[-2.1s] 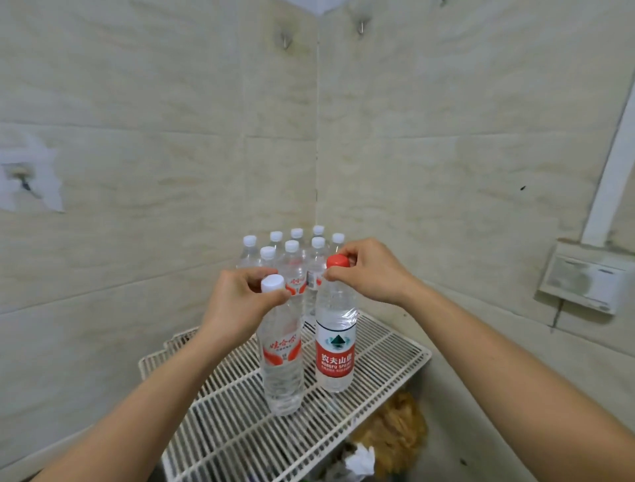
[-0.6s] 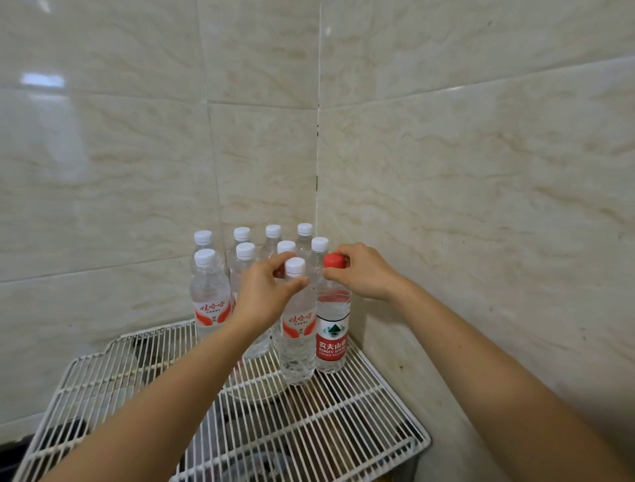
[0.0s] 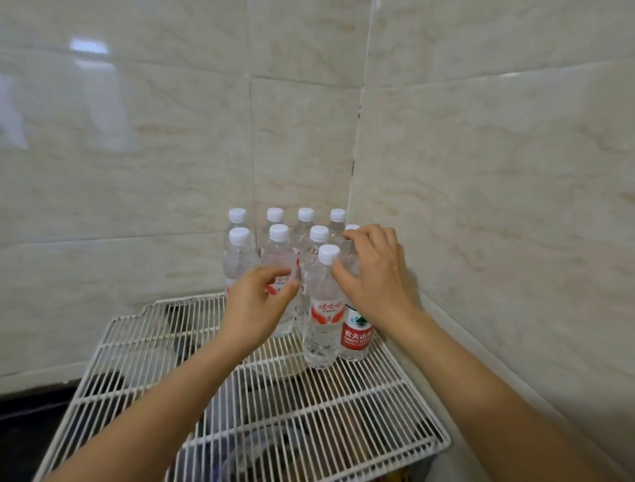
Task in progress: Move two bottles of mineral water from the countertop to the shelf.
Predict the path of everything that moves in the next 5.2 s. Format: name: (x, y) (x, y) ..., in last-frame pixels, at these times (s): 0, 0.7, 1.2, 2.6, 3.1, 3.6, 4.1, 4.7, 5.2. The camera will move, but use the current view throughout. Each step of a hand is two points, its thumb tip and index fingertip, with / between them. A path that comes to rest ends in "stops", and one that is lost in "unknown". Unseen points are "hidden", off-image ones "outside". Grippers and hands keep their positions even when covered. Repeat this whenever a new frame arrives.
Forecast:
left hand: (299, 278)/(292, 265) outside unknown
right hand: (335, 257)/(343, 236) outside unknown

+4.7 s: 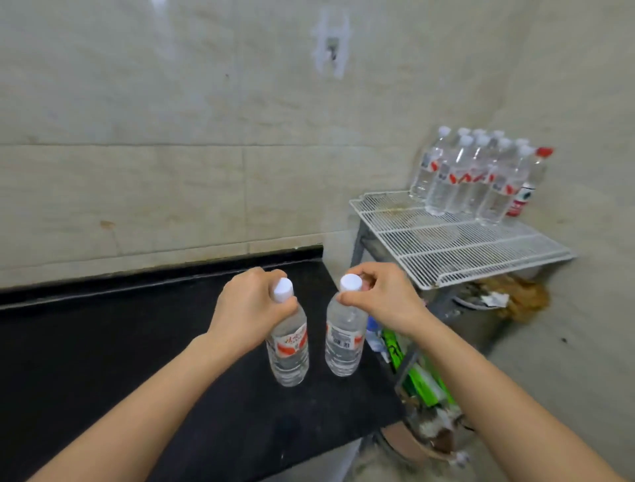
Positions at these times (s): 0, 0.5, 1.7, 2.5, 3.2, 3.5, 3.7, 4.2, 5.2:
white-capped water bottle: (287, 334) (414, 212) (468, 191) (465, 190) (465, 192) (470, 190) (470, 184) stops
white-capped water bottle: (345, 327) (462, 214) (490, 190) stops
left hand: (289, 297)/(281, 297) (445, 160)/(436, 155) (494, 155)/(489, 151) (492, 157)/(486, 139) (491, 160)/(478, 138) (496, 158)/(475, 135) (476, 164)/(456, 146) (352, 232)/(329, 219) outside
right hand: (336, 298)/(343, 287) (478, 161)/(487, 160) (501, 154)/(522, 153) (500, 157)/(521, 152) (500, 156)/(520, 153) (507, 151)/(504, 143) (503, 146)/(498, 137) (378, 228)/(368, 205) outside

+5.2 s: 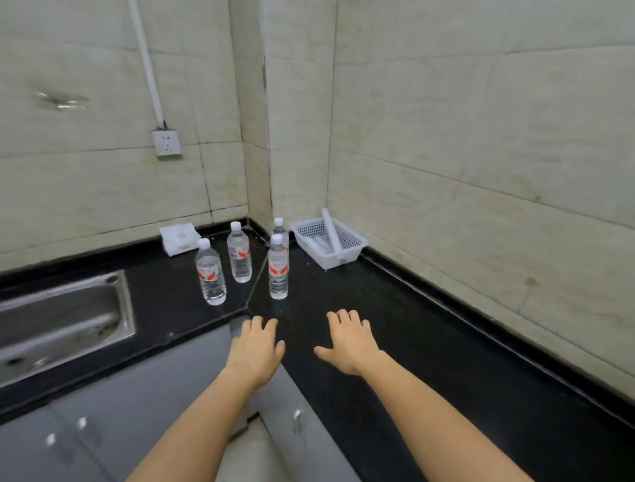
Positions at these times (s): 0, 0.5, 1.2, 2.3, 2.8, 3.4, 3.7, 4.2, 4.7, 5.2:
white-capped water bottle: (210, 272) (210, 272) (211, 274) (314, 338) outside hidden hidden hidden hidden hidden
white-capped water bottle: (278, 267) (278, 267) (272, 267) (347, 371) outside hidden hidden hidden hidden hidden
left hand: (282, 338)/(274, 318) (225, 278)/(219, 263) (205, 244)/(204, 231) (315, 315)/(317, 307) outside unknown
right hand: (316, 346)/(330, 312) (267, 285)/(278, 264) (264, 247)/(274, 228) (342, 345)/(346, 342) outside unknown

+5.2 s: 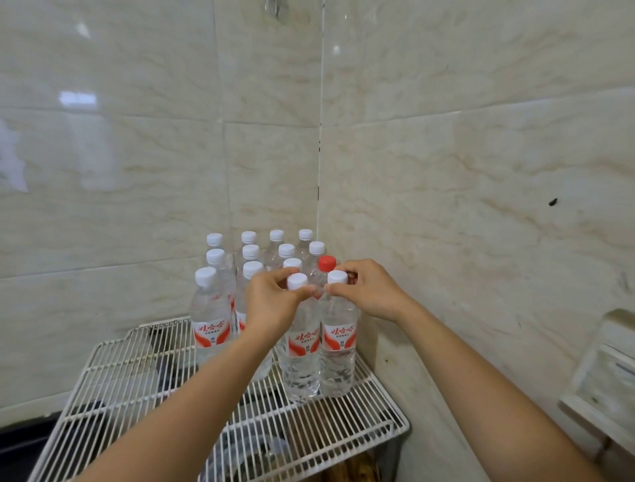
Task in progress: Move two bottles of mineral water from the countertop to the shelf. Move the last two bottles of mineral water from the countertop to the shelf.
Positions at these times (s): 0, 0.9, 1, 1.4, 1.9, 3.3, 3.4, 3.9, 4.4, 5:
left hand: (321, 284)/(314, 280) (322, 286)/(302, 262) (317, 285)/(297, 259) (176, 320)/(178, 300) outside unknown
right hand: (326, 287)/(330, 289) (326, 284)/(329, 267) (324, 280)/(332, 258) (211, 308)/(218, 289) outside unknown

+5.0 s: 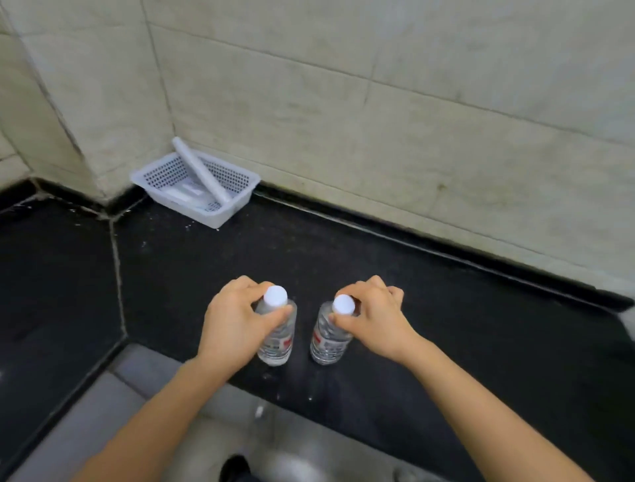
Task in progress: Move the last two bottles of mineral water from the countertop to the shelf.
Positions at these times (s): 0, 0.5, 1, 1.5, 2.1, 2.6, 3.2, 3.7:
white-capped water bottle: (276, 327) (584, 416) outside outside outside outside outside outside
white-capped water bottle: (332, 331) outside outside outside outside outside outside outside
left hand: (288, 309)/(281, 295) outside outside unknown
right hand: (332, 310)/(336, 307) outside outside outside outside outside outside outside

